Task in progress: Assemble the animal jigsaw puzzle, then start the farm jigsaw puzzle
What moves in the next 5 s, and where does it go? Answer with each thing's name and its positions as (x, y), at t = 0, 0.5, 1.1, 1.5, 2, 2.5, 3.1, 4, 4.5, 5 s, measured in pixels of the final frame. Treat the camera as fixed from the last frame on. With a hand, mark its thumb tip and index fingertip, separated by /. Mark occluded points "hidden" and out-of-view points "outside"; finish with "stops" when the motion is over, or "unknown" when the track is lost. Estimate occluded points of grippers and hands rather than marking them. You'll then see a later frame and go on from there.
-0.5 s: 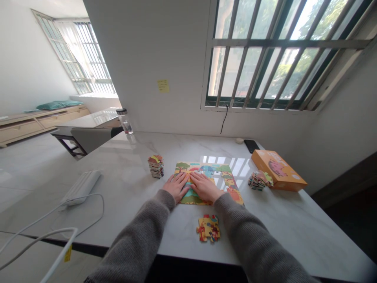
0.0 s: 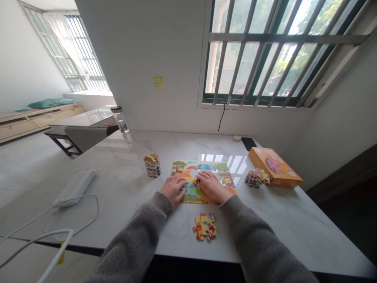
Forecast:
yellow monkey puzzle piece: (205, 226) (204, 225) (195, 179) (195, 181) (198, 180) (201, 178) (222, 172) (218, 175) (200, 178) (196, 176)
left hand: (186, 190)/(189, 184) (204, 237)/(206, 223) (192, 184)/(193, 180) (192, 183)/(192, 180) (195, 186)/(197, 181) (193, 184)/(195, 178) (195, 185)/(198, 181) (195, 187)/(198, 186) (186, 180)/(190, 179) (188, 182)/(192, 175)
right hand: (200, 183)/(193, 176) (200, 186)/(195, 180) (200, 186)/(195, 182) (204, 183)/(197, 178) (203, 177)/(198, 171) (204, 185)/(200, 172) (222, 175)/(219, 165) (221, 179)/(218, 169) (204, 180)/(201, 172) (198, 176)/(195, 172)

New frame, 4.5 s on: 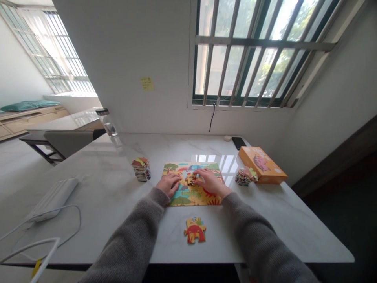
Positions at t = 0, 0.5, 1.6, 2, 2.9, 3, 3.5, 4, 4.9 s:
red lion puzzle piece: (195, 231) (195, 231) (195, 231) (195, 231) (196, 231) (196, 230) (195, 184) (192, 182) (209, 184)
left hand: (178, 183)/(182, 181) (180, 185)/(184, 177) (186, 187)/(187, 178) (186, 188)/(188, 178) (192, 243)/(192, 225) (192, 243)/(193, 225) (189, 190)/(191, 184) (187, 188)/(190, 181) (192, 194)/(196, 183)
right hand: (195, 182)/(192, 174) (189, 178)/(187, 174) (190, 181)/(187, 173) (191, 183)/(187, 174) (191, 184)/(187, 175) (191, 184)/(187, 175) (205, 170)/(200, 167) (204, 183)/(195, 169) (211, 186)/(207, 179)

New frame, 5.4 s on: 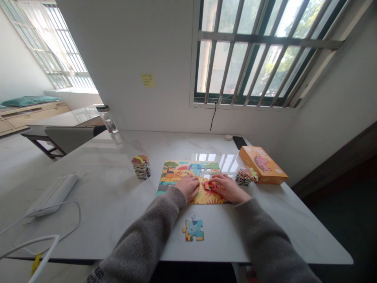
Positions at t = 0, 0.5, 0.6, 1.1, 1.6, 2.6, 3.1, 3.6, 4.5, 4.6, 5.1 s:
blue elephant puzzle piece: (193, 230) (193, 230) (193, 230) (193, 230) (194, 228) (199, 185) (201, 184) (204, 183) (199, 181) (199, 181) (208, 173)
left hand: (198, 188)/(199, 188) (202, 189)/(206, 187) (202, 190)/(206, 187) (203, 196)/(206, 192) (188, 243)/(195, 216) (193, 194)/(194, 186) (194, 192)/(194, 187) (198, 192)/(202, 185) (194, 190)/(196, 183) stops
right hand: (213, 188)/(209, 184) (213, 186)/(208, 184) (214, 185)/(209, 183) (215, 182)/(209, 183) (214, 183)/(209, 183) (213, 184)/(210, 184) (205, 180)/(209, 189) (205, 179)/(210, 187) (204, 190)/(200, 179) (204, 191)/(200, 181) (213, 177)/(210, 169)

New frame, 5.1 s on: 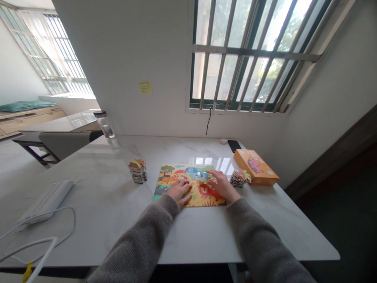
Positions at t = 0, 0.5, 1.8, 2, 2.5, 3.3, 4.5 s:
assembled animal jigsaw puzzle: (188, 186) (188, 186) (188, 186) (188, 186) (187, 186) (185, 172) (184, 144)
left hand: (190, 196)/(192, 187) (191, 194)/(192, 186) (195, 198)/(196, 185) (178, 210)/(180, 194) (159, 226)/(164, 210) (168, 206)/(166, 192) (179, 164)/(176, 158)
right hand: (209, 180)/(206, 172) (207, 178)/(202, 175) (203, 185)/(201, 175) (202, 193)/(198, 183) (212, 219)/(207, 206) (206, 201)/(203, 191) (198, 160)/(197, 156)

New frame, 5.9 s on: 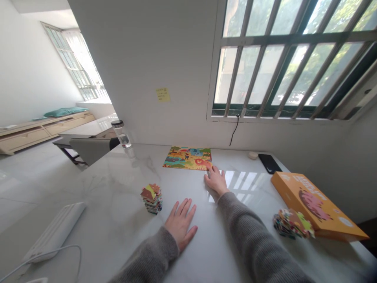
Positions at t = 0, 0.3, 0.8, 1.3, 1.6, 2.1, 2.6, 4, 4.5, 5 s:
assembled animal jigsaw puzzle: (188, 158) (179, 157) (167, 156) stops
stack of teal-backed farm puzzle pieces: (151, 194) (151, 194) (151, 194) (151, 194) (151, 194) (151, 194) (151, 194) (204, 217) (217, 238) (218, 230)
left hand: (195, 227)/(197, 206) (195, 227)/(196, 206) (194, 226)/(193, 205) (192, 227)/(192, 205) (191, 226)/(192, 205) (190, 224)/(191, 205) (186, 223)/(193, 211) (213, 231)/(209, 203) (218, 238)/(207, 203) (214, 243)/(213, 214)
right hand: (207, 175)/(208, 167) (196, 173)/(197, 166) (186, 173)/(185, 165) (190, 174)/(189, 167) (202, 184)/(201, 175) (225, 220)/(221, 205) (228, 225)/(224, 210) (225, 232)/(221, 208) (220, 251)/(215, 220) (223, 244)/(216, 214)

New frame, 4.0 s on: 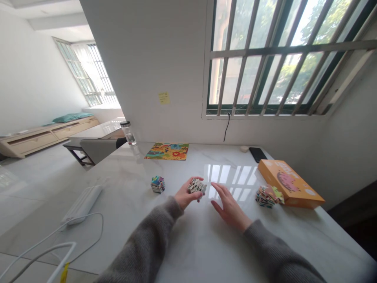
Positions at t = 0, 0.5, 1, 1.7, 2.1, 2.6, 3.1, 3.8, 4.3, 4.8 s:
stack of teal-backed farm puzzle pieces: (197, 187) (207, 204) (209, 201) (208, 204) (206, 203) (210, 204) (213, 205) (214, 203) (210, 201) (209, 200)
single teal-backed puzzle piece: hidden hidden hidden hidden hidden hidden hidden (222, 230) (222, 235) (227, 207)
left hand: (203, 195)/(202, 180) (208, 201)/(202, 184) (207, 212)/(206, 192) (206, 204)/(199, 201) (203, 208)/(200, 190) (209, 208)/(205, 191) (208, 207)/(205, 189) (209, 209)/(207, 190) (225, 245)/(226, 227) (228, 215)/(231, 213)
right hand: (214, 201)/(211, 183) (209, 211)/(206, 191) (213, 210)/(208, 190) (214, 208)/(208, 192) (217, 206)/(209, 193) (216, 214)/(214, 197) (226, 204)/(222, 199) (228, 201)/(222, 196) (231, 195)/(225, 192) (236, 192)/(229, 189)

